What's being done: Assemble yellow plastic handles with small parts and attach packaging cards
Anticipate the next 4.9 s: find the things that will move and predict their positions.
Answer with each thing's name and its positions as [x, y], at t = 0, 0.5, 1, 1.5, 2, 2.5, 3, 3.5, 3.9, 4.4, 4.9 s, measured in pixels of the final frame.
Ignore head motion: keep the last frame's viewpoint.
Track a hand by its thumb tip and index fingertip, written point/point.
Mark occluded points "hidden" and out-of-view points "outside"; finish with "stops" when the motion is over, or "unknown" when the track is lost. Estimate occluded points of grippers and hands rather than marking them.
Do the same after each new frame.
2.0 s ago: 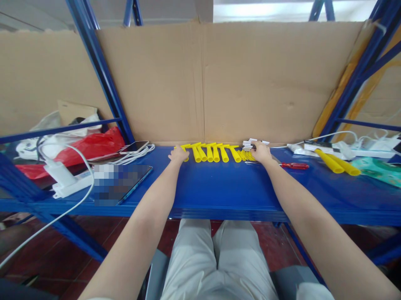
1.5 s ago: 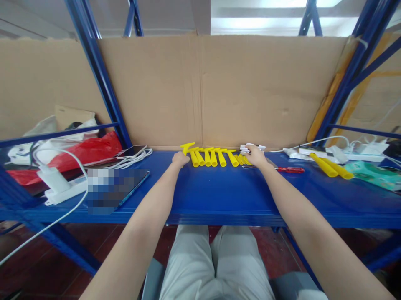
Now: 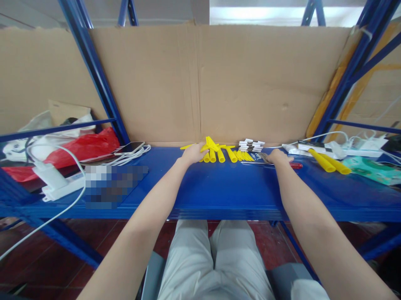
yellow scraper handle: [208, 145] [209, 147] [209, 148] [210, 148] [208, 147] [211, 150] [212, 153] [213, 153] [214, 154] [216, 155] [217, 157]
metal scraper blade: hidden hidden [262, 150] [255, 147] [250, 151] [240, 145] [225, 154] [225, 155] [226, 152] [225, 154] [224, 157]
left hand: [207, 151]/[205, 145] [208, 152]/[207, 149] [208, 153]/[208, 149] [208, 154]/[207, 150] [207, 152]/[206, 149] [210, 155]/[209, 152] [211, 158]/[211, 154] [212, 158]/[211, 154] [213, 160]/[210, 158] [214, 161]/[212, 160] [214, 162]/[218, 152]
right hand: [265, 157]/[270, 154] [263, 157]/[271, 154] [261, 146]/[262, 146] [254, 143]/[254, 145] [249, 147]/[250, 146] [242, 143]/[243, 145] [226, 155]/[227, 156] [227, 159]/[227, 159] [226, 155]/[231, 158] [222, 156]/[229, 160] [223, 159]/[228, 161]

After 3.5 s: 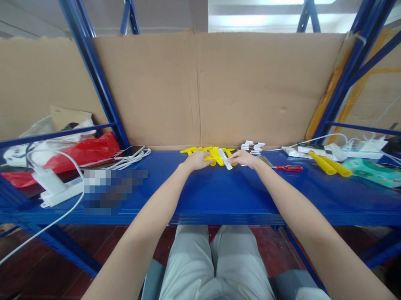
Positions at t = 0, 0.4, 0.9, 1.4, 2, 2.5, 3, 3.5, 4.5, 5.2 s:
yellow scraper handle: [213, 156] [214, 157] [216, 158] [217, 160] [220, 163] [223, 162] stops
metal scraper blade: [225, 158] [226, 155] [225, 157] [224, 160] [230, 164] [232, 162] [230, 160] [228, 159] [230, 161] [230, 162]
small yellow clamp plate: hidden hidden hidden hidden hidden hidden hidden hidden [249, 158] [249, 145]
left hand: [212, 161]/[211, 158] [213, 163]/[210, 162] [214, 164]/[212, 163] [214, 165]/[217, 155] [218, 164]/[227, 159] [220, 163]/[229, 157] [220, 164]/[228, 158] stops
right hand: [227, 162]/[227, 162] [226, 158]/[231, 161] [222, 160]/[229, 163] [223, 162]/[229, 165] [224, 155]/[227, 158] [224, 151]/[230, 154] [236, 151]/[235, 155] [247, 159]/[248, 159] [252, 159]/[252, 157] [252, 141]/[251, 143]

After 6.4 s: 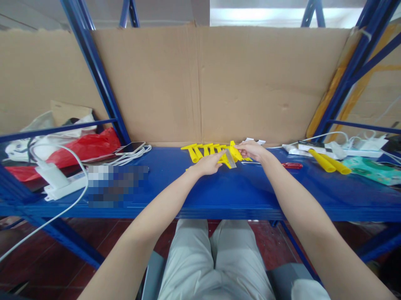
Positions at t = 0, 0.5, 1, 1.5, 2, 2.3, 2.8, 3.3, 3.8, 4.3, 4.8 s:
metal scraper blade: [231, 159] [234, 163] [233, 162] [233, 161] [233, 160] [233, 161] [233, 163] [234, 165] [235, 166] stops
small yellow clamp plate: [235, 152] [229, 157] [228, 160] [229, 161] [229, 161] [229, 162] [229, 163] [231, 166] [231, 166] stops
left hand: [221, 164]/[226, 151] [221, 165]/[223, 149] [221, 165]/[223, 149] [221, 164]/[227, 154] [221, 165]/[226, 160] [221, 165]/[226, 161] [221, 166]/[226, 163] [222, 169]/[227, 165] stops
right hand: [230, 146]/[239, 149] [224, 152]/[233, 156] [224, 154]/[232, 158] [225, 156]/[231, 158] [242, 148]/[241, 150] [259, 155]/[257, 157] [258, 159]/[257, 160] [256, 160]/[256, 161] [255, 159]/[254, 159] [230, 157]/[230, 159] [231, 158]/[229, 161]

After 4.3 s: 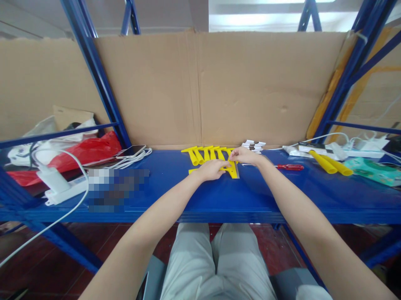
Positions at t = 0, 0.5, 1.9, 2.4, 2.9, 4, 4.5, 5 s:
yellow scraper handle: [227, 169] [227, 170] [224, 163] [223, 162] [222, 163] [203, 169] stops
metal scraper blade: [237, 170] [237, 170] [236, 166] hidden hidden [215, 141] stops
small yellow clamp plate: [233, 170] [234, 170] [230, 164] [229, 163] [228, 163] [214, 146] stops
left hand: [224, 171]/[230, 167] [223, 171]/[230, 167] [222, 166]/[226, 160] [221, 165]/[226, 155] [218, 164]/[225, 154] [216, 154]/[214, 153] stops
right hand: [231, 159]/[230, 161] [232, 160]/[230, 163] [224, 162]/[230, 161] stops

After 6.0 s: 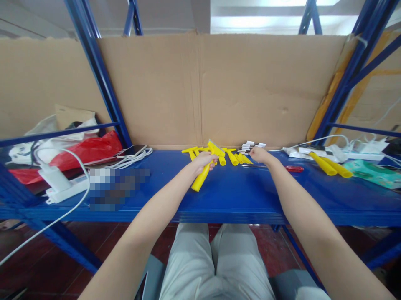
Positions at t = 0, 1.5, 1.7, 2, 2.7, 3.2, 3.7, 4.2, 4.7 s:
metal scraper blade: [216, 146] [217, 149] [217, 149] [216, 146] [214, 138] [215, 141] [215, 145] stops
right hand: [249, 155]/[247, 159] [227, 159]/[226, 161] [227, 159]/[227, 160] [227, 156]/[228, 154] [221, 148]/[225, 148] [223, 150]/[224, 150] [224, 154]/[224, 154] stops

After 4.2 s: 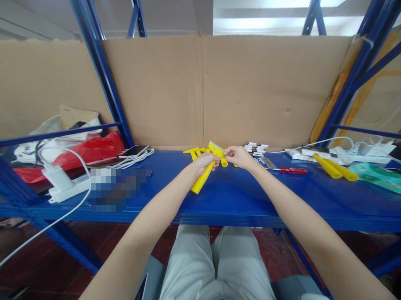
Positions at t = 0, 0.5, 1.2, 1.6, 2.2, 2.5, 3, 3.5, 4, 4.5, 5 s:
red-handled screwdriver: [285, 170] [285, 170] [285, 170] [285, 170] [285, 170] [285, 170] [285, 170] [285, 170] [284, 166] [258, 147] [253, 155]
left hand: [221, 160]/[220, 158] [221, 162]/[221, 159] [221, 162]/[221, 159] [220, 162]/[221, 159] [221, 159]/[220, 157] [221, 159]/[220, 156] [219, 157]/[218, 155] [216, 156]/[215, 154] [220, 156]/[215, 154] [214, 158]/[214, 155] [212, 159]/[212, 156]
right hand: [227, 158]/[225, 156] [226, 158]/[225, 156] [226, 156]/[225, 153] [226, 156]/[226, 152] [225, 154]/[226, 147] [223, 154]/[225, 148] [227, 147]/[228, 144] [279, 162]/[286, 163] [285, 168]/[284, 167] [258, 150]/[257, 148] [255, 158]/[252, 156]

